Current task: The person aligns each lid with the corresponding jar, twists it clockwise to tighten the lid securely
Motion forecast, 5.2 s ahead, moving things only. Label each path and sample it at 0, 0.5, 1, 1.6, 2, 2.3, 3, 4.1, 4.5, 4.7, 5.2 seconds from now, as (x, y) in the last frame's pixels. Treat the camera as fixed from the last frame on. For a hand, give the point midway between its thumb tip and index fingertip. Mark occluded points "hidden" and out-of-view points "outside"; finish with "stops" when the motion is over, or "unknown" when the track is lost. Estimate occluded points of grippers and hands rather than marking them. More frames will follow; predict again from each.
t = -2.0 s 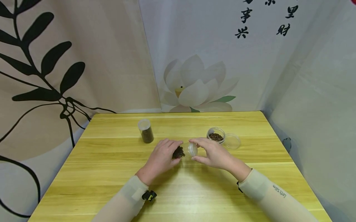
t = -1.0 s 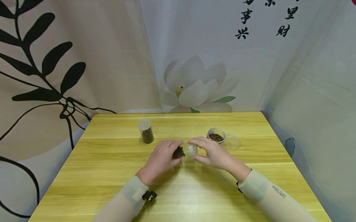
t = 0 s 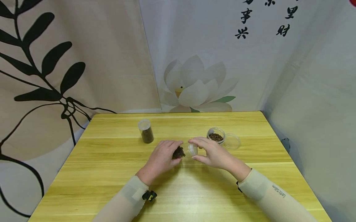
slim clear jar of dark spice: (180, 152) (180, 152) (180, 152) (181, 152) (181, 153) (181, 153) (181, 153) (181, 150) (180, 149) (178, 144) (174, 134)
small translucent lid: (194, 150) (193, 149) (193, 149) (193, 150) (193, 150) (193, 150) (192, 148) (188, 144) (185, 141) (179, 135) (174, 126)
left hand: (178, 150) (179, 150) (178, 151) (179, 151) (179, 151) (179, 151) (179, 151) (180, 151) (178, 148) (176, 144) (172, 134)

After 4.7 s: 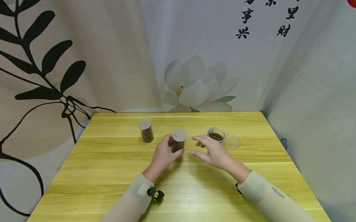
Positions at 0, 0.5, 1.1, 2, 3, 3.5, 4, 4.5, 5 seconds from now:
slim clear jar of dark spice: (178, 143) (174, 133) (173, 129) stops
small translucent lid: (180, 134) (174, 126) (172, 122) stops
left hand: (176, 143) (172, 134) (171, 130) (172, 129) (170, 135) (173, 144) (181, 148) (203, 143) (209, 138)
right hand: (189, 145) (190, 146) (190, 147) (191, 147) (192, 149) (204, 154) (219, 153) (227, 139) (224, 138)

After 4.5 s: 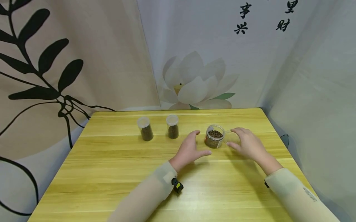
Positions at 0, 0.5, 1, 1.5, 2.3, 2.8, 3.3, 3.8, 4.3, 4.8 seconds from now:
wide clear jar with red label: (215, 136) (215, 136) (214, 135) (215, 135) (214, 135) (213, 138) (203, 144) (195, 147) (185, 149) (176, 149)
wide clear plastic lid: (231, 139) (231, 139) (231, 139) (231, 137) (230, 138) (230, 138) (227, 139) (225, 139) (223, 139) (216, 138)
left hand: (202, 141) (208, 136) (211, 137) (212, 136) (211, 135) (209, 139) (200, 144) (193, 147) (183, 148) (174, 149)
right hand: (226, 137) (224, 135) (222, 134) (222, 135) (221, 136) (221, 136) (221, 136) (219, 137) (217, 137) (210, 137)

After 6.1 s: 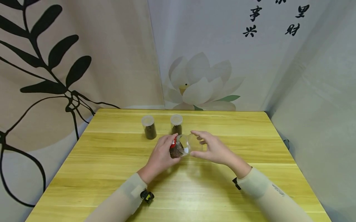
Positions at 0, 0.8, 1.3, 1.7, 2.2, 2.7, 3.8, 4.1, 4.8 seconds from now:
wide clear jar with red label: (179, 147) (179, 147) (180, 147) (180, 148) (180, 148) (180, 149) (179, 152) (179, 152) (180, 155)
wide clear plastic lid: (196, 143) (190, 144) (189, 144) (189, 144) (189, 144) (190, 146) (190, 149) (190, 150) (191, 153)
left hand: (176, 146) (177, 147) (177, 147) (178, 147) (178, 147) (178, 148) (179, 151) (179, 152) (181, 154)
right hand: (188, 142) (183, 143) (184, 143) (183, 143) (183, 143) (183, 145) (183, 149) (183, 149) (183, 153)

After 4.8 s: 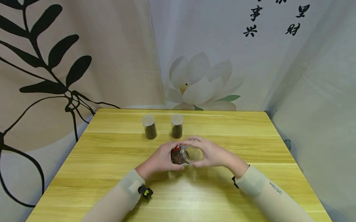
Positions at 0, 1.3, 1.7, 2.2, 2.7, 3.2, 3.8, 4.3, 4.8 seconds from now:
right hand: (183, 153) (185, 148) (185, 149) (185, 147) (186, 150) (187, 148) stops

